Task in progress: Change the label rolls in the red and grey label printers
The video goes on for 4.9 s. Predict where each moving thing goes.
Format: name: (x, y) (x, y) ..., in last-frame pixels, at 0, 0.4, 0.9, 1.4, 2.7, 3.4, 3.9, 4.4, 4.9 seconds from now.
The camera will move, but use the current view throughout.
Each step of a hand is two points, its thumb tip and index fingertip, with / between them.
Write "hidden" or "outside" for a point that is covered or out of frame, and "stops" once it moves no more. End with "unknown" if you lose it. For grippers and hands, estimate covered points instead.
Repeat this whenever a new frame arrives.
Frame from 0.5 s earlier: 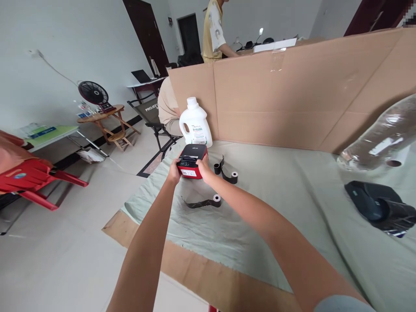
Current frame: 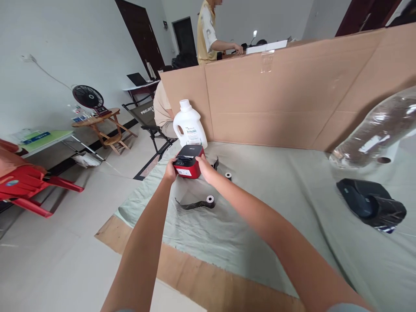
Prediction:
dark grey label printer: (365, 202) (365, 199) (355, 195) (309, 210) (294, 221) (297, 219) (296, 212) (298, 210) (301, 221)
black label roll: hidden hidden hidden hidden hidden (301, 218) (299, 209) (299, 208) (322, 192)
left hand: (176, 159)/(181, 155) (174, 163)/(180, 162) (170, 192)/(168, 186) unknown
right hand: (195, 155)/(197, 149) (343, 174)/(345, 162) (350, 207)/(403, 197) (312, 236)/(365, 217) (328, 230)/(329, 208) (332, 220)/(320, 200) (304, 210)/(296, 202) (299, 213)/(295, 206) (315, 193)/(327, 203)

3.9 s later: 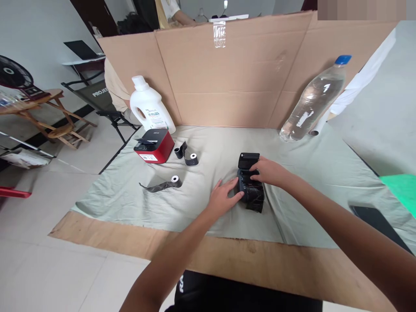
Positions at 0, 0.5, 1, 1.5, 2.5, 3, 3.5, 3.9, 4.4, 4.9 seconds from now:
dark grey label printer: (250, 179) (248, 177) (249, 185) (245, 182) (248, 177) (244, 172) (248, 182) (248, 182) (248, 182) (251, 186)
black label roll: (192, 159) (192, 159) (192, 159) (192, 159) (192, 159) (194, 158) (232, 163) (250, 174) (251, 176) hidden
black label roll: (251, 176) (252, 176) (257, 157) (197, 167) (180, 172) stops
left hand: (242, 193)/(241, 178) (243, 192)/(240, 178) (243, 192)/(240, 178) (242, 192)/(241, 188) (243, 196)/(239, 178) (240, 192)/(242, 185) (222, 178)/(214, 166) (247, 205)/(239, 181) (250, 202)/(248, 185) (249, 213)/(255, 209)
right hand: (254, 176)/(250, 172) (252, 180)/(250, 175) (253, 158)/(263, 166) (199, 161)/(203, 168) (185, 177)/(178, 173) (196, 162)/(190, 157) (227, 159)/(222, 154) (251, 175)/(244, 171) (252, 172)/(249, 171) (258, 174)/(256, 171)

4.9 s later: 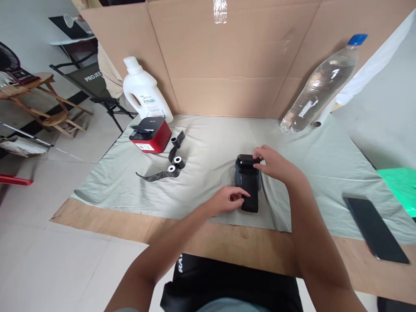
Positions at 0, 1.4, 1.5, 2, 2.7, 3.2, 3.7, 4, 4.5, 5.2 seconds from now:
red label printer: (151, 134) (151, 134) (151, 134) (151, 134) (151, 132) (139, 107) (237, 154) (239, 158) stops
dark grey label printer: (248, 176) (258, 164) (272, 156) (291, 156) stops
left hand: (244, 202)/(250, 198) (243, 207)/(252, 199) (243, 208)/(252, 199) (188, 177)/(195, 175) (137, 136)/(139, 136) (121, 115)/(116, 103) unknown
right hand: (256, 164)/(253, 162) (251, 164)/(259, 148) (261, 157)/(271, 141) (274, 149)/(291, 135) (142, 145)/(164, 130) (138, 127)/(161, 94) (235, 171)/(253, 150) (239, 172)/(254, 153) (240, 176)/(258, 153) (249, 173)/(257, 153)

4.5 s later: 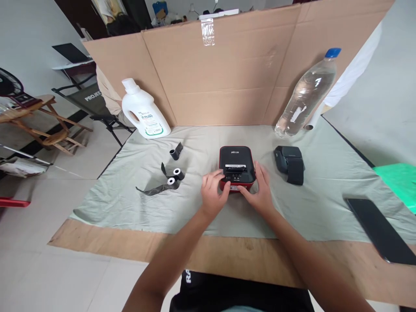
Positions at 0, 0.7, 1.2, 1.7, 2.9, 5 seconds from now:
red label printer: (237, 168) (236, 167) (236, 171) (236, 170) (234, 168) (228, 164)
black label roll: hidden hidden hidden hidden (233, 159) (181, 162)
left hand: (228, 181)/(225, 174) (223, 180)/(226, 174) (222, 182)/(226, 178) (230, 186)/(231, 175) (227, 187)/(233, 181) (232, 194)/(231, 175)
right hand: (239, 185)/(254, 162) (247, 182)/(253, 161) (246, 183)/(250, 163) (250, 183)/(252, 163) (236, 165)/(236, 165) (175, 188)/(172, 190)

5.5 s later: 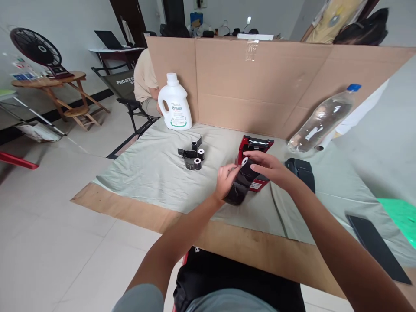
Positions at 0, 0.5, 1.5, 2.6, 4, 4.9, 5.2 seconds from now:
red label printer: (256, 164) (257, 165) (255, 167) (254, 167) (171, 133) stops
left hand: (241, 179)/(242, 168) (248, 182)/(254, 180) (249, 188)/(256, 186) (243, 164)/(239, 160) (158, 131)/(161, 131) (172, 153)/(170, 152) (251, 197)/(256, 190)
right hand: (250, 166)/(241, 156) (250, 164)/(245, 163) (269, 171)/(258, 167) (270, 175)/(260, 167) (161, 142)/(173, 128) (322, 177)/(320, 175) (291, 170)/(312, 164)

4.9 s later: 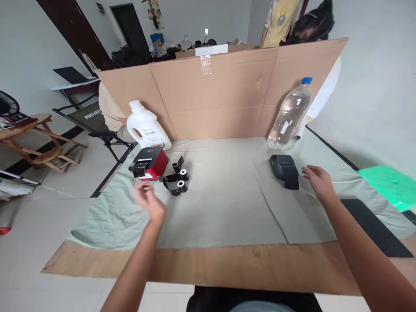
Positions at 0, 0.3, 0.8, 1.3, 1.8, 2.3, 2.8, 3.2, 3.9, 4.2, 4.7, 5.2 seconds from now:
dark grey label printer: (283, 168) (283, 168) (245, 185) (245, 188) (245, 192) (245, 191) (244, 190) (244, 190) (244, 184) stops
black label roll: hidden hidden hidden hidden hidden hidden hidden hidden (244, 184) (244, 184) (243, 176) (177, 201)
left hand: (148, 186)/(147, 185) (242, 209)/(246, 199) (237, 198)/(235, 183) (230, 199)/(235, 186) (227, 200)/(234, 186) (227, 199)/(234, 185) (226, 198)/(235, 185) (226, 195)/(235, 182) (235, 182)/(234, 169) (240, 181)/(244, 179) (240, 177)/(244, 170) (177, 206)/(179, 197)
right hand: (304, 168)/(302, 166) (275, 168)/(292, 157) (240, 186)/(256, 168) (235, 192)/(253, 178) (254, 178)/(253, 169) (257, 177)/(259, 168) (255, 177)/(258, 167) (256, 177)/(257, 168) stops

